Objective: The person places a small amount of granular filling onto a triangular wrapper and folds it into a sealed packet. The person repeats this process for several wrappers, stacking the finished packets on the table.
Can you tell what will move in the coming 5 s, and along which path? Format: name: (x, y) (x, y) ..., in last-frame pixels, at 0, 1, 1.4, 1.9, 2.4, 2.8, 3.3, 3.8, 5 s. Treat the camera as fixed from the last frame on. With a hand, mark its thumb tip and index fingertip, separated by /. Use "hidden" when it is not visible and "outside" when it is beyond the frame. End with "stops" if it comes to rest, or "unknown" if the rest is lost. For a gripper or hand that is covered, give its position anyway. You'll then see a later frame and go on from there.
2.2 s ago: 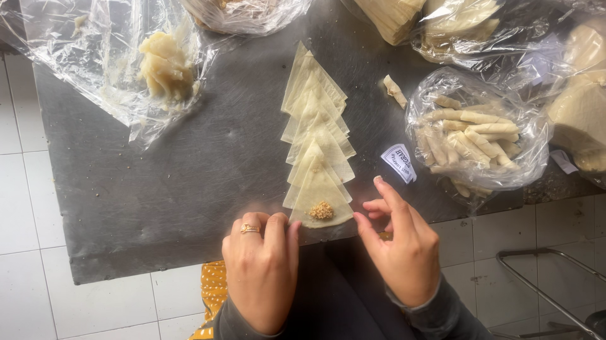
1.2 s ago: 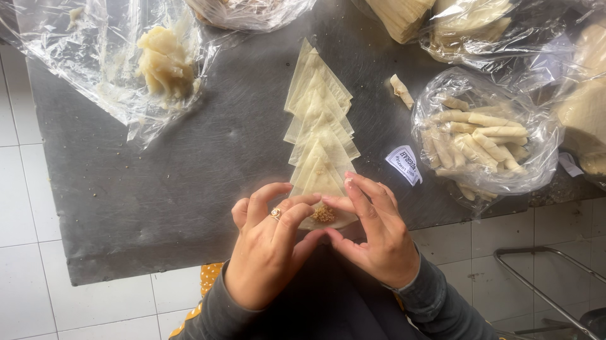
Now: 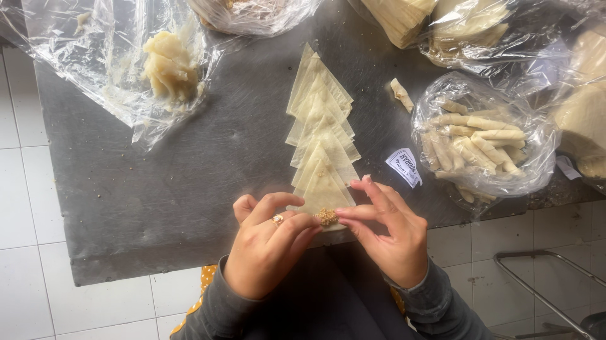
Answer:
triangular pastry wrapper with filling: (326, 203) (331, 214) (332, 216) (329, 215) (330, 210) (328, 210) (326, 211) (323, 211) (323, 204)
left hand: (319, 228)/(312, 219) (303, 231)/(296, 232) (308, 236)/(302, 236) (315, 232)/(307, 230) (315, 240)/(317, 233) (317, 244)/(326, 233) (312, 253)/(324, 237) (312, 241)/(321, 230) (315, 223)/(314, 223)
right hand: (339, 219)/(362, 172) (359, 227)/(376, 187) (351, 228)/(366, 186) (346, 232)/(390, 181) (340, 228)/(365, 189) (334, 231)/(349, 200) (332, 245)/(332, 218) (332, 233)/(333, 200) (330, 231)/(330, 211)

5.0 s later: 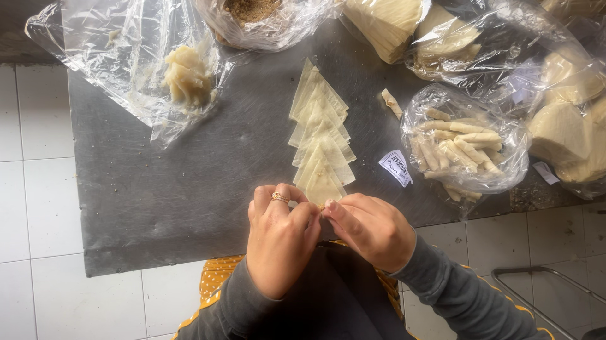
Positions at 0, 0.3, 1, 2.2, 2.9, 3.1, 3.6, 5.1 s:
left hand: (315, 214)/(314, 213) (308, 217)/(316, 211) (310, 222)/(317, 206) (311, 210)/(317, 202) (313, 205)/(311, 208) (312, 206)/(312, 208) (305, 215)/(319, 202) (311, 205)/(326, 198)
right hand: (329, 221)/(329, 195) (326, 223)/(335, 204) (326, 217)/(331, 190) (330, 216)/(333, 176) (327, 217)/(333, 168) (325, 214)/(330, 179) (328, 214)/(329, 153) (334, 203)/(329, 159)

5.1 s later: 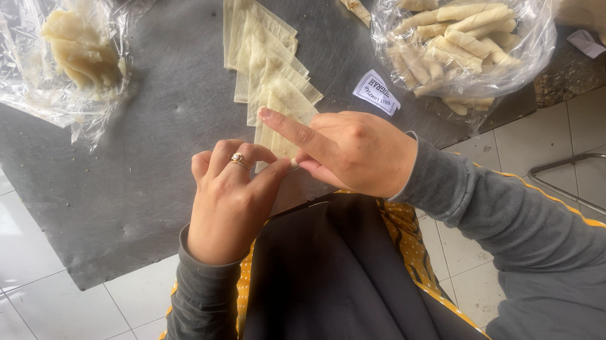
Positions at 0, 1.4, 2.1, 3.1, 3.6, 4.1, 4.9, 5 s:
triangular pastry wrapper with filling: (291, 154) (283, 148) (283, 137) (280, 145) (284, 147) (278, 138) (276, 133) (276, 132)
left hand: (275, 173)/(289, 160) (282, 167)/(289, 157) (267, 162)/(278, 158) (272, 157)/(279, 152) (273, 156)/(283, 149) (269, 153)/(280, 151) (271, 152)/(283, 143) (266, 150)/(283, 143)
right hand: (300, 164)/(263, 112) (296, 161)/(265, 103) (300, 156)/(255, 140) (291, 150)/(259, 127) (296, 156)/(263, 120) (290, 151)/(265, 100) (289, 138)/(265, 106) (291, 140)/(269, 104)

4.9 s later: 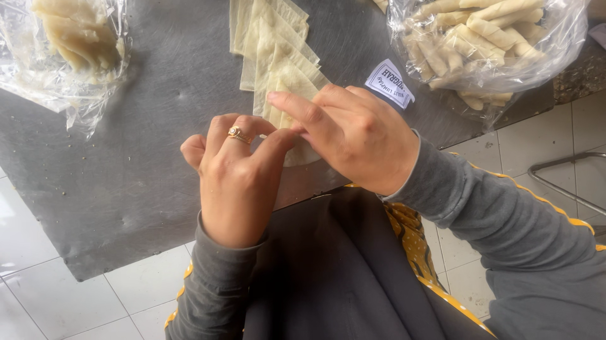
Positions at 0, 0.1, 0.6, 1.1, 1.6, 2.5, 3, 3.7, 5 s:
triangular pastry wrapper with filling: (285, 124) (285, 123) (284, 121) (293, 119) (285, 111) (278, 103) (294, 60) hidden hidden
white paper label scoop: (389, 84) (389, 84) (389, 84) (389, 84) (389, 84) (389, 84) (389, 84) (389, 84) (376, 100)
left hand: (278, 144)/(292, 135) (273, 141)/(291, 135) (278, 135)/(280, 130) (269, 131)/(284, 125) (267, 128)/(284, 122) (289, 130)/(256, 113) (286, 132)/(256, 120) (239, 121)/(243, 105) (295, 183)/(304, 162)
right hand: (298, 129)/(276, 95) (301, 131)/(280, 92) (305, 134)/(294, 116) (311, 121)/(303, 102) (306, 116)/(290, 87) (292, 107)/(295, 43) (308, 65)/outside (511, 21)/outside (401, 111)/(417, 81)

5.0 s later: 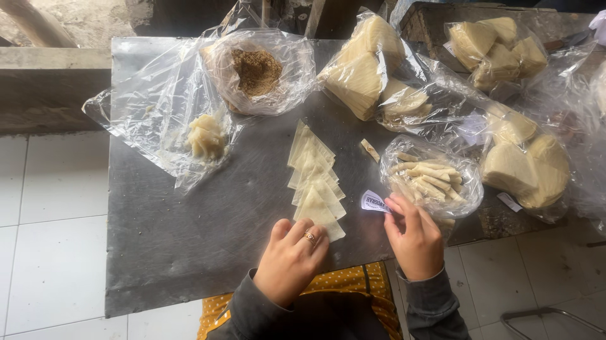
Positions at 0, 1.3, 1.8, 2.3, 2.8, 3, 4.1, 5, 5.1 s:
white paper label scoop: (374, 202) (273, 73) (277, 82) (285, 104) (330, 203) (332, 213) (335, 211) (291, 81) (275, 85)
left hand: (317, 249)/(325, 235) (323, 260)/(328, 253) (320, 262)/(327, 253) (322, 259)/(329, 248) (298, 229)/(297, 211) (297, 224)/(298, 204) (296, 222)/(298, 202) (305, 224)/(305, 220) (304, 224)/(304, 219)
right hand: (388, 213)/(397, 196) (281, 73)/(291, 18) (291, 82)/(302, 27) (303, 103)/(320, 51) (349, 191)/(347, 165) (349, 206)/(343, 192) (349, 202)/(346, 184) (306, 76)/(305, 41) (289, 70)/(276, 38)

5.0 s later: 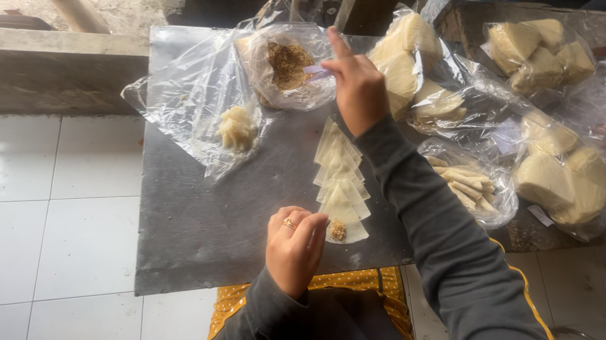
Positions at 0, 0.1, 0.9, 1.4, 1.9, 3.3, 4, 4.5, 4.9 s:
white paper label scoop: (317, 72) (300, 76) (305, 67) stops
left hand: (323, 220)/(323, 216) (321, 219)/(322, 215) (314, 217)/(315, 201) (325, 226)/(322, 213) (333, 229)/(329, 208) (330, 222)/(326, 209) (333, 230)/(329, 206) (324, 225)/(325, 215) (326, 233)/(314, 228)
right hand: (332, 68)/(334, 30) (315, 60)/(304, 26) (338, 238)/(344, 191) (337, 235)/(342, 196) (343, 231)/(350, 190) (344, 227)/(347, 202) (342, 232)/(351, 195) (361, 225)/(370, 198) (363, 232)/(375, 200)

